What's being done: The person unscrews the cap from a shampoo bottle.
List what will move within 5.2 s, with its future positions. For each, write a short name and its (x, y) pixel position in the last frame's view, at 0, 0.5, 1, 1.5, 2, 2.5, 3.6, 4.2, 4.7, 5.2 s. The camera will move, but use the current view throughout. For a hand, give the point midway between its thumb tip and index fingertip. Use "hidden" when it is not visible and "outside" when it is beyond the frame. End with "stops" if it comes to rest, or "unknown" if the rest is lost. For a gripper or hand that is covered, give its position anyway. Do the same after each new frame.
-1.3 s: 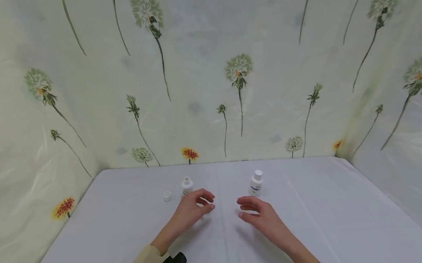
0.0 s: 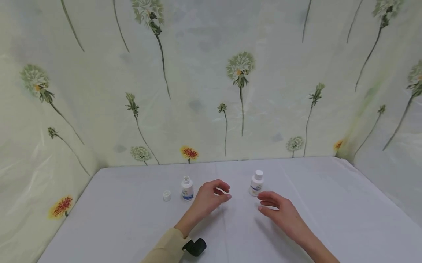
small white screw cap: (259, 174) (259, 174) (259, 174) (259, 174) (259, 174) (259, 175) (258, 176) (255, 176) (252, 177) (249, 178)
left hand: (237, 190) (242, 187) (248, 184) (251, 180) (257, 176) (261, 172) (264, 174) (262, 174) (259, 174) (256, 175)
right hand: (264, 198) (268, 195) (272, 191) (271, 188) (268, 184) (265, 183) (260, 185) (259, 186) (256, 186) (253, 187)

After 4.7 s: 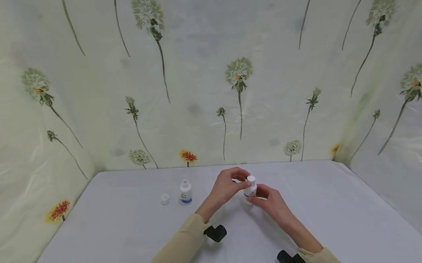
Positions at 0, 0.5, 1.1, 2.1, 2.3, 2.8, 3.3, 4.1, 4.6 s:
small white Dove shampoo bottle: (250, 191) (247, 193) (245, 194) (236, 204) (234, 207) (231, 210) (229, 211) stops
small white screw cap: (251, 180) (248, 181) (245, 182) (234, 191) (232, 193) (229, 196) (225, 199) (221, 203) (220, 201)
left hand: (258, 178) (255, 178) (252, 180) (241, 188) (239, 189) (236, 193) (236, 194) (232, 201) (232, 198)
right hand: (254, 189) (251, 190) (249, 191) (240, 201) (239, 202) (235, 208) stops

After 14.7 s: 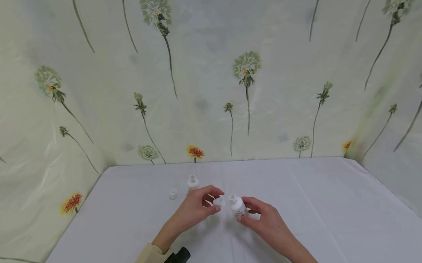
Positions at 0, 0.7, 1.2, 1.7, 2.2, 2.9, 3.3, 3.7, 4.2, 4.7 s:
small white Dove shampoo bottle: (238, 207) (243, 202) (245, 202) (247, 196) (251, 192) (260, 187) (264, 185) (268, 185) stops
small white screw cap: (218, 202) (221, 206) (222, 207) (223, 204) (228, 197) (235, 194) (240, 192) (245, 192) stops
left hand: (230, 199) (231, 204) (233, 205) (234, 203) (238, 196) (245, 194) (250, 191) (255, 192) stops
right hand: (243, 205) (248, 200) (249, 200) (252, 195) (255, 191) (265, 185) (270, 185) (273, 184) stops

